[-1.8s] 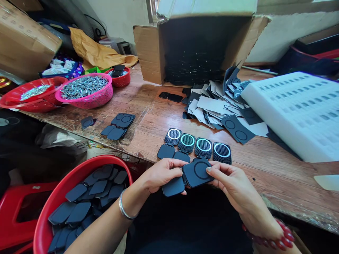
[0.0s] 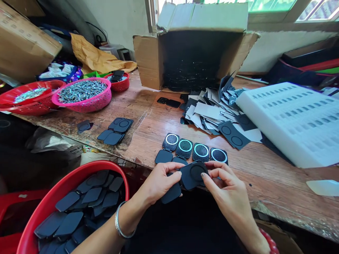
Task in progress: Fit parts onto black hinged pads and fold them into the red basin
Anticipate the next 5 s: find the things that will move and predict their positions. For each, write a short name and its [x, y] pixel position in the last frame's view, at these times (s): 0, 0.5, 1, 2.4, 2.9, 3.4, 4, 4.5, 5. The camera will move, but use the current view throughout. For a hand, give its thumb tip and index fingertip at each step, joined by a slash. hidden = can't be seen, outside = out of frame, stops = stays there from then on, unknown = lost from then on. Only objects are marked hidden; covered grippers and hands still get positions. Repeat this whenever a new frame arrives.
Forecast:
black hinged pad: [183, 182] [183, 184] [181, 181] [117, 129] stops
black cover sticker with ring: [194, 174] [192, 176] [189, 173] [124, 124] stops
two-ring sticker sheet: [234, 135] [234, 135] [234, 135] [234, 135] [234, 135] [233, 133] [217, 141] [186, 168] [180, 175]
black cover sticker with ring: hidden hidden hidden hidden hidden hidden [214, 130] [201, 144] [184, 161]
left hand: [187, 174]/[191, 169] [187, 176]/[189, 170] [184, 175]/[186, 167] [120, 126]/[121, 123] [177, 159]/[177, 150] [184, 160]/[183, 150] [202, 157]/[195, 147] [184, 162]/[183, 154] [179, 167]/[179, 161]
right hand: [203, 173]/[205, 183] [204, 172]/[206, 183] [199, 169]/[208, 177] [229, 165]/[227, 178] [216, 176]/[216, 165] [236, 143]/[241, 139] [230, 144]/[227, 146] [189, 155]/[185, 156] [185, 155]/[183, 162]

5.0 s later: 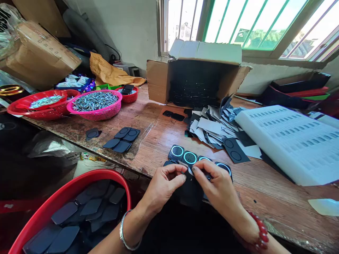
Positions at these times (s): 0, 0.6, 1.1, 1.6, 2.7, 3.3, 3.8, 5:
two-ring sticker sheet: [191, 186] [209, 178] [216, 183] [227, 194] outside outside hidden hidden
black cover sticker with ring: [194, 173] [178, 183] [174, 189] [184, 190] outside outside [208, 209] [165, 170]
black cover sticker with ring: hidden hidden hidden hidden outside outside [250, 201] [195, 155]
left hand: [190, 178]/[188, 173] [195, 176]/[194, 177] [210, 182]/[202, 176] [222, 182]/[208, 169] outside outside [251, 210]/[247, 209] [172, 166]/[169, 145]
right hand: [195, 167]/[193, 174] [196, 197]/[186, 195] [218, 189]/[217, 176] [231, 204]/[219, 197] outside outside [269, 238]/[269, 204] [202, 155]/[204, 161]

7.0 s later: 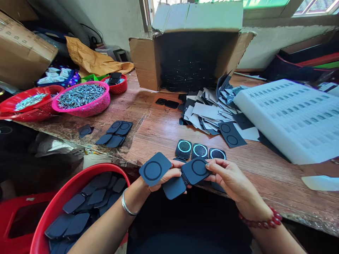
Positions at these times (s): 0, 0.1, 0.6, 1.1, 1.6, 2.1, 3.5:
black cover sticker with ring: [155, 169] [155, 170] [156, 169] [156, 170] [156, 172] [157, 176] [158, 186]
left hand: [188, 174]/[197, 169] [189, 174]/[197, 169] [187, 174]/[197, 169] [188, 175]/[196, 170] [188, 178]/[198, 172] [189, 177]/[197, 174] [191, 178]/[198, 177]
right hand: [204, 162]/[204, 166] [204, 162]/[204, 165] [204, 162]/[204, 165] [204, 163]/[205, 166] [204, 166]/[206, 169] [204, 167]/[212, 175] [207, 167]/[209, 175]

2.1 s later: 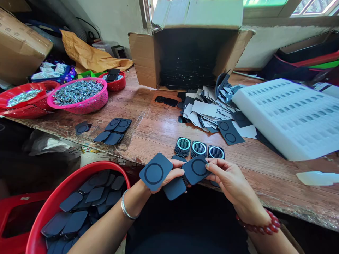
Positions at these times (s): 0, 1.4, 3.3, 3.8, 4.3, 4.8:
black hinged pad: [184, 180] [186, 180] [175, 170] [114, 135] [135, 133] [135, 133]
black cover sticker with ring: [156, 172] [158, 182] [146, 176] [106, 135] [166, 168] [194, 173]
black cover sticker with ring: [197, 169] [197, 169] [183, 157] [157, 140] [137, 127] [137, 127]
left hand: [189, 173]/[196, 170] [191, 174]/[198, 173] [169, 156]/[174, 164] [112, 124]/[113, 122] [179, 158]/[183, 147] [189, 155]/[187, 152]
right hand: [204, 163]/[211, 171] [206, 163]/[208, 171] [196, 144]/[195, 158] [186, 160]/[190, 169] [175, 190]/[155, 185] [212, 194]/[199, 191]

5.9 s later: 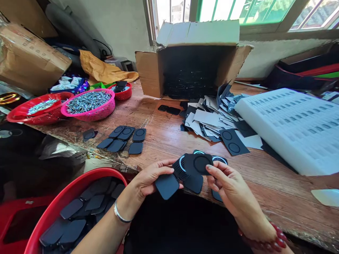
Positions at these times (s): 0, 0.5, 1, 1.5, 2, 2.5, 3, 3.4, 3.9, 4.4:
black hinged pad: [176, 176] [177, 185] stops
black cover sticker with ring: [198, 165] [191, 177] [192, 179] [192, 179] [193, 179] [194, 180] [193, 180] [193, 180] [193, 179] [191, 177]
left hand: [178, 172]/[181, 161] [179, 185]/[188, 171] [181, 186]/[190, 174] [182, 186]/[191, 174] [181, 186]/[191, 173] [181, 187]/[191, 174] [181, 186]/[191, 173] [181, 187]/[191, 173] [184, 179]/[189, 171] [186, 178]/[189, 169]
right hand: [205, 165]/[209, 172] [196, 171]/[202, 178] [197, 172]/[204, 180] [197, 171]/[205, 180] [197, 172]/[206, 181] [199, 172]/[204, 179] [198, 173]/[205, 179] [197, 172]/[205, 180] stops

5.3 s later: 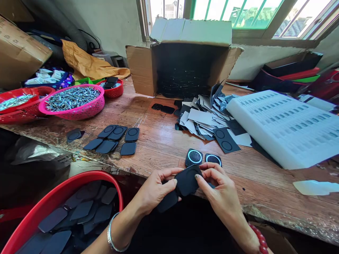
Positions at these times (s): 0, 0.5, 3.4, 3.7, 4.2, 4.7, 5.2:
black hinged pad: [179, 190] [179, 193] [108, 140] stops
black cover sticker with ring: [189, 179] [189, 183] [114, 133] stops
two-ring sticker sheet: [226, 140] [226, 140] [234, 133] [199, 157] [181, 180] [169, 172] [187, 182]
black cover sticker with ring: hidden hidden [234, 124] [198, 145] [207, 141] [217, 137] [159, 184]
left hand: [185, 182]/[188, 172] [186, 185]/[188, 175] [246, 187]/[264, 207] [195, 159]/[189, 155] [183, 174]/[186, 171] [169, 170]/[168, 163] [182, 176]/[175, 160]
right hand: [198, 175]/[200, 184] [197, 175]/[202, 185] [238, 143]/[241, 145] [209, 167]/[213, 162] [181, 168]/[178, 171] [222, 144]/[219, 145] [192, 180]/[184, 172]

